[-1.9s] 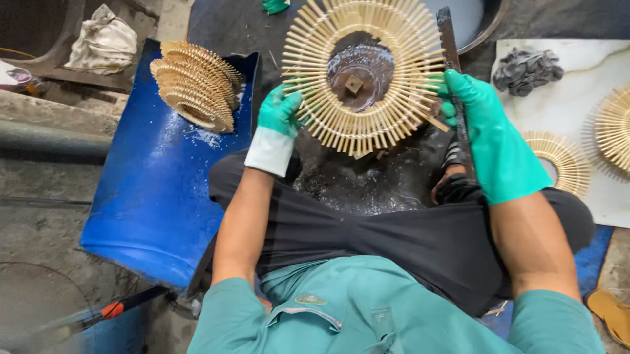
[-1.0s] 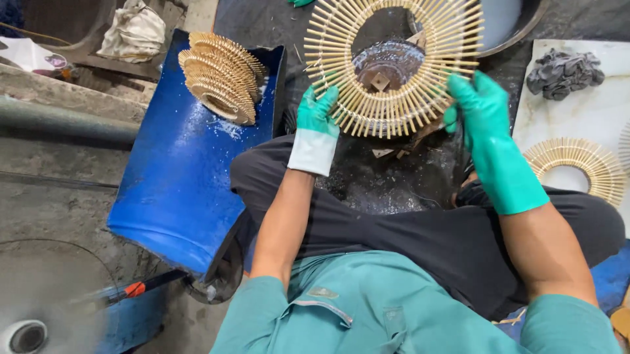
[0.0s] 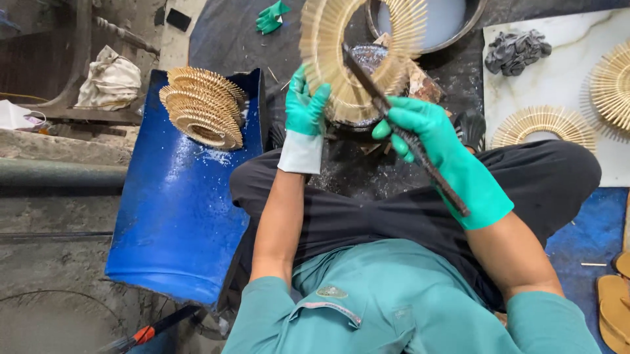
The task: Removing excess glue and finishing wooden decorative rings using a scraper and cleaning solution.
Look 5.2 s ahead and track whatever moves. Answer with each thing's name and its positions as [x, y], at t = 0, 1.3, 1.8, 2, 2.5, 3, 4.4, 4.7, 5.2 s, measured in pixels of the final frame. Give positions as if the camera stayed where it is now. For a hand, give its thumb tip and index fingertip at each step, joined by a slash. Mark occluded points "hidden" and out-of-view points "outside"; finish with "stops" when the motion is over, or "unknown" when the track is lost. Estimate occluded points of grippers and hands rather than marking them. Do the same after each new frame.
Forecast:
bamboo sunburst ring: [362, 41] [356, 41] [361, 44] [356, 53] [362, 49] [362, 58] [368, 58] [353, 59] [327, 64]
long metal scraper: [406, 133] [408, 155] [402, 131] [404, 127] [412, 147] [406, 135] [407, 145] [431, 171] [452, 119]
left hand: [326, 88]/[314, 68] [315, 85]/[303, 72] [333, 91]/[319, 73] [319, 90]/[307, 78] [319, 88]/[309, 74] [323, 91]/[312, 76] [336, 100]/[320, 79] [321, 97]/[310, 85] [313, 96]/[301, 83]
right hand: [394, 116]/[382, 105] [388, 112]/[379, 94] [389, 113]/[377, 97] [395, 109]/[387, 95] [397, 120]/[389, 104] [394, 117]/[388, 104] [394, 126]/[381, 112] [393, 124]/[385, 109] [443, 89]/[430, 84]

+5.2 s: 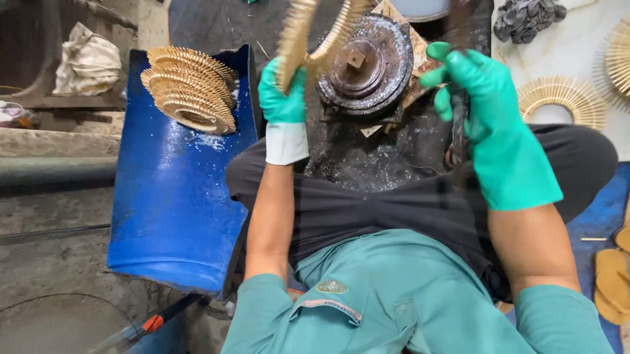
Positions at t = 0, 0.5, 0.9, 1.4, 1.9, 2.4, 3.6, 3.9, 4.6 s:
bamboo sunburst ring: [317, 31] [363, 68] [363, 78] [353, 71] [346, 69] [349, 71] [350, 74] [351, 72] [355, 72]
long metal scraper: [459, 93] [431, 63] [422, 57] [411, 59] [481, 33] [415, 93] [421, 121] [422, 133] [412, 116]
round brown disc with square block: [355, 65] [355, 65] [355, 65] [355, 65] [346, 48] [345, 50] [347, 53] [347, 54] [352, 54]
left hand: [303, 70]/[289, 55] [354, 134]/[342, 97] [329, 101]/[318, 93] [336, 85]/[318, 64] [362, 92]/[341, 56] [364, 96]/[342, 55] [361, 97]/[348, 54] [365, 99]/[356, 62] [368, 94]/[348, 58]
right hand: [451, 60]/[435, 52] [410, 69]/[414, 70] [402, 65]/[407, 66] [393, 73]/[399, 78] [483, 20]/[475, 19] [411, 86]/[417, 79] [416, 103]/[414, 96] [419, 110]/[418, 103] [409, 102]/[409, 94]

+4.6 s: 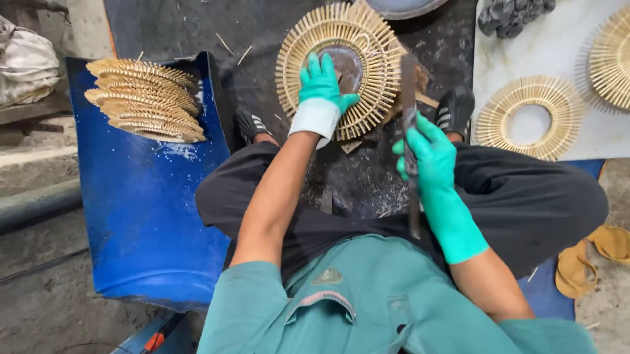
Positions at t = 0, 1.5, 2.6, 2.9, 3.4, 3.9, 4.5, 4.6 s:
bamboo sunburst ring: [341, 72] [340, 80] [339, 88] [337, 84] [336, 86] [336, 83] [335, 86] [333, 78]
long metal scraper: [411, 146] [418, 151] [422, 161] [405, 149] [427, 158] [420, 156] [413, 166] [408, 161]
round brown disc with square block: [340, 72] [341, 81] [339, 85] [339, 84] [336, 86] [337, 83] [335, 87] [334, 78]
left hand: [356, 100]/[331, 52] [355, 110]/[328, 57] [354, 112]/[335, 65] [354, 116]/[331, 63] [347, 119]/[334, 63] [347, 118]/[338, 66] [350, 113]/[340, 66] [350, 113]/[340, 65]
right hand: [408, 132]/[407, 115] [417, 135]/[414, 116] [420, 141]/[416, 125] [403, 132]/[397, 117] [425, 137]/[416, 122] [422, 141]/[415, 127] [412, 146]/[406, 132] [415, 144]/[409, 131]

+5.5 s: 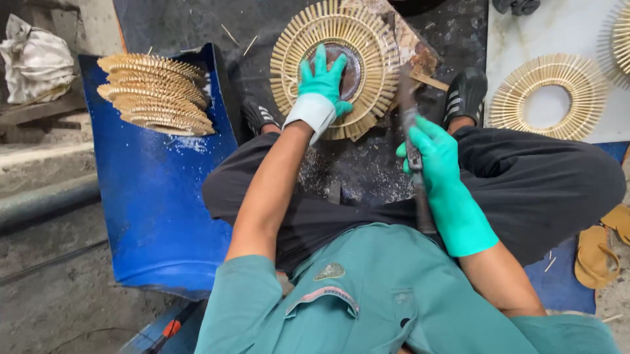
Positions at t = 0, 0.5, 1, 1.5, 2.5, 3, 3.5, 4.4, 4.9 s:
bamboo sunburst ring: [335, 70] [335, 71] [341, 77] [344, 71] [329, 67] [336, 51] [327, 42] [282, 41] [342, 60]
long metal scraper: [414, 152] [405, 141] [407, 92] [346, 100] stops
round brown disc with square block: [335, 71] [335, 70] [335, 79] [319, 57] stops
left hand: [353, 110]/[342, 58] [354, 105]/[333, 49] [337, 91]/[317, 56] [300, 88]/[295, 73] [301, 67]/[298, 62] [286, 48]/[283, 29] [338, 81]/[328, 36] [212, 64]/[194, 44] [295, 89]/[288, 77]
right hand: [415, 132]/[412, 118] [415, 121]/[413, 105] [438, 86]/[450, 64] [414, 63]/[409, 46] [327, 28]/[350, 29] unknown

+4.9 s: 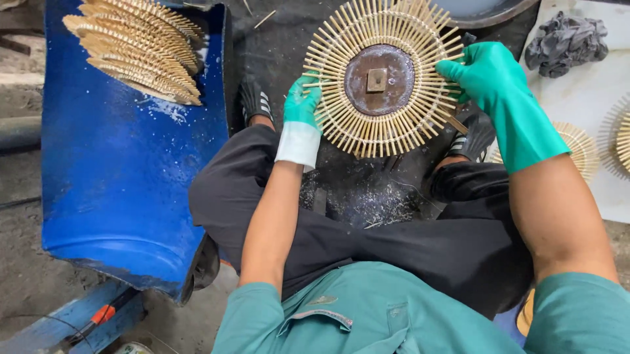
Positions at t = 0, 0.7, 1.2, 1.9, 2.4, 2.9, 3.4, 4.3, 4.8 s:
bamboo sunburst ring: [382, 77] [373, 70] [369, 71] [363, 87] [343, 66] [349, 95] [370, 101] [377, 89] [389, 98]
round brown disc with square block: [379, 80] [381, 74] [372, 74] [361, 89] [370, 69] [356, 103] [368, 105] [382, 89] [386, 97]
left hand: [319, 90]/[314, 75] [372, 113]/[398, 46] [373, 105]/[387, 41] [361, 89]/[361, 70] [331, 69]/[333, 49] [218, 88]/[268, 73] [318, 112]/[308, 110] [390, 80]/[373, 32] [366, 81]/[349, 49]
right hand: [438, 67]/[454, 75] [444, 72]/[460, 87] [466, 45]/[482, 51] [468, 55]/[480, 55] [464, 41]/[484, 18] [443, 67]/[429, 73] [440, 68]/[437, 71] [401, 49]/[420, 55] [434, 26]/[453, 36]

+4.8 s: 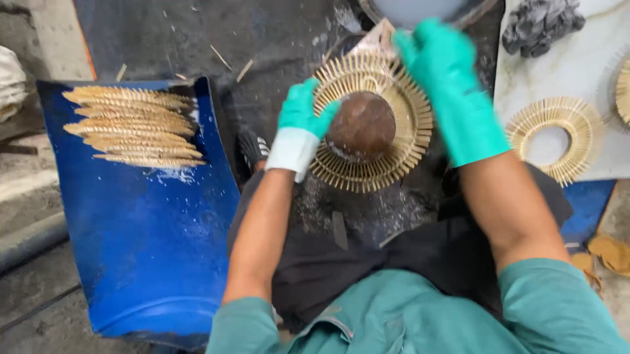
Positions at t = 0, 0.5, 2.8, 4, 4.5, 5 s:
bamboo sunburst ring: [366, 121] [361, 117] [373, 123] [381, 114] [370, 107] [369, 106]
round brown disc with square block: [361, 126] [356, 124] [366, 127] [380, 120] [364, 110] [363, 108]
left hand: [338, 109]/[314, 79] [357, 116]/[322, 64] [339, 110]/[324, 82] [375, 101]/[356, 44] [348, 103]/[323, 56] [350, 113]/[310, 62]
right hand: [398, 38]/[421, 43] [391, 82]/[414, 83] [435, 47]/[437, 45] [387, 70]/[406, 63] unknown

